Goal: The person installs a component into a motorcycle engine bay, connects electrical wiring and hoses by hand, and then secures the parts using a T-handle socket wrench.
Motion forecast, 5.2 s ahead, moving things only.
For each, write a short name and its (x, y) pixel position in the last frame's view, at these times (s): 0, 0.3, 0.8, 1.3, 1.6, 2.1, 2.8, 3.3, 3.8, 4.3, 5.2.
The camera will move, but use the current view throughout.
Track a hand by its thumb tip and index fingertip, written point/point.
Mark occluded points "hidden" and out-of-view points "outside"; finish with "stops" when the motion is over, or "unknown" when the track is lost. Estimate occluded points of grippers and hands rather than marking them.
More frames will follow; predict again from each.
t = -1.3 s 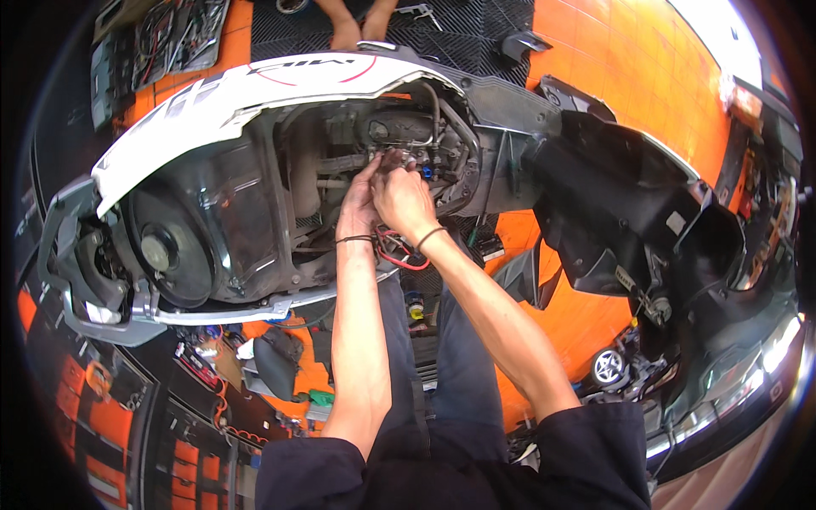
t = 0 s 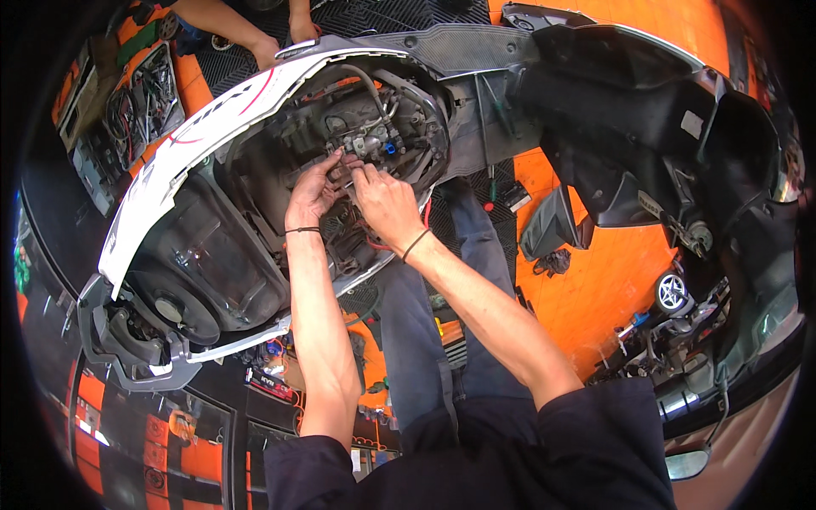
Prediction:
small black engine component: hidden hidden hidden hidden hidden hidden hidden (505, 139) (504, 138) (405, 157) (408, 149)
small metal hand tool: (348, 184) (336, 182) (332, 172) (330, 173) (329, 174) (333, 176) (338, 177) hidden hidden hidden hidden
left hand: (334, 150)/(349, 156) (332, 150)/(347, 155) (326, 150)/(346, 152) (318, 152)/(331, 152) (318, 147)/(336, 150) (317, 150)/(332, 150) (325, 146)/(341, 151) (399, 160)/(406, 165) (424, 151)/(427, 133) (401, 164)/(398, 147) (229, 335)/(207, 326)
right hand: (356, 189)/(360, 177) (346, 187)/(352, 185) (338, 160)/(329, 175) (320, 176)/(334, 192) (330, 157)/(316, 167) (316, 164)/(332, 177) (339, 167)/(332, 173) (483, 181)/(464, 196) (497, 133)/(500, 136) (413, 167)/(410, 143) (404, 152)/(414, 142)

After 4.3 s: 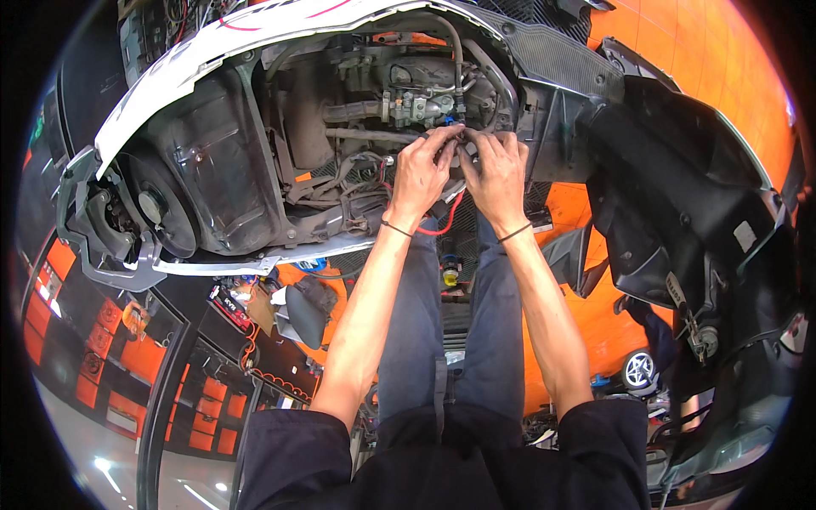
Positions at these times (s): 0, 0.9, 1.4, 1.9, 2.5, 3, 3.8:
small black engine component: (464, 139) (468, 132) (468, 124) (475, 124) (460, 127) (459, 123) (476, 133)
left hand: (454, 144)/(459, 126) (205, 257)/(184, 240) (118, 274)/(125, 278) (124, 279)/(131, 275) (110, 277)/(120, 267) (108, 281)/(120, 270) (123, 254)/(135, 254)
right hand: (465, 151)/(472, 127) (462, 133)/(475, 127) (464, 129)/(481, 129) (465, 128)/(481, 128) (452, 128)/(462, 132) (447, 131)/(459, 123) (467, 149)/(467, 118)

